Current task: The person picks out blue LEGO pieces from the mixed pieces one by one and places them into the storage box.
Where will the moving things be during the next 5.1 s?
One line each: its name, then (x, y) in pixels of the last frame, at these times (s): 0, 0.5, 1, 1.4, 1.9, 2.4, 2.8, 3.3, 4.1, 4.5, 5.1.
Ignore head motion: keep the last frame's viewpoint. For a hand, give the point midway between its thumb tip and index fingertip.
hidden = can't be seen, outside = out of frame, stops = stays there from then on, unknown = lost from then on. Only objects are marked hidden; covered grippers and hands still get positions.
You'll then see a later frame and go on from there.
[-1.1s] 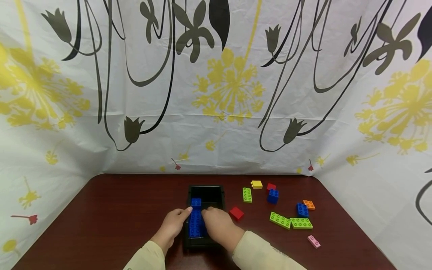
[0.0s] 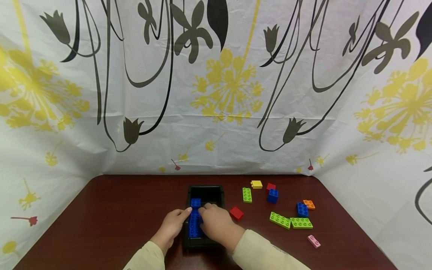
blue square LEGO brick: (273, 196) (273, 196) (273, 196) (273, 196) (272, 195) (271, 194) (271, 194) (271, 194) (265, 193) (256, 190) (238, 188)
right hand: (204, 219) (211, 205) (233, 193) (253, 191) (269, 190) (275, 191) (276, 194) (277, 195) (269, 194) (260, 191) (241, 189)

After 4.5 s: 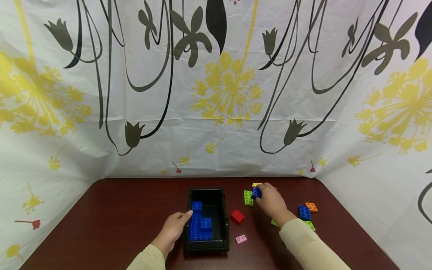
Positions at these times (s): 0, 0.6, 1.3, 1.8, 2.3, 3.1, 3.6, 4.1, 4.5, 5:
blue square LEGO brick: (257, 193) (238, 191) (220, 194) (212, 196) (206, 205) (204, 210) (204, 212) stops
right hand: (261, 193) (241, 192) (223, 194) (216, 196) (210, 205) (210, 210) (210, 211) (210, 213) (211, 214) (211, 216)

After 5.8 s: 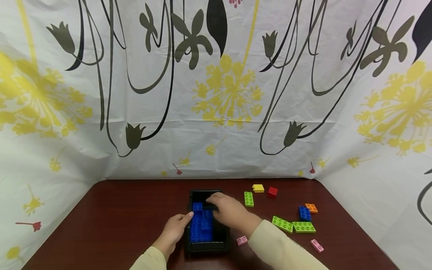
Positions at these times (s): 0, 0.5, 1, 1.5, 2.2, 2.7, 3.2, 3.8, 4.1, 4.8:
blue rectangular LEGO brick: (304, 214) (304, 214) (304, 214) (304, 212) (304, 210) (304, 210) (302, 210) (299, 210) (297, 207) (273, 195)
right hand: (214, 206) (245, 197) (275, 198) (293, 203) (307, 214) (307, 217) (308, 217) (308, 216) (303, 213) (280, 197)

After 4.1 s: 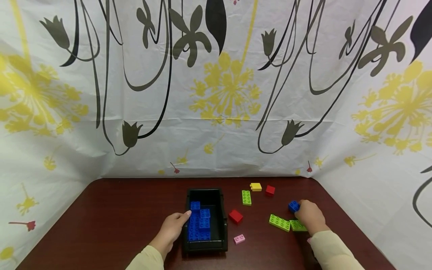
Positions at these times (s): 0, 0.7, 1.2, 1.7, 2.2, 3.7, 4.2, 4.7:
blue rectangular LEGO brick: (294, 206) (272, 194) (252, 191) (235, 194) (219, 197) (204, 202) (202, 204) (202, 206)
right hand: (301, 212) (278, 196) (258, 195) (241, 197) (226, 198) (212, 200) (211, 205) (211, 206)

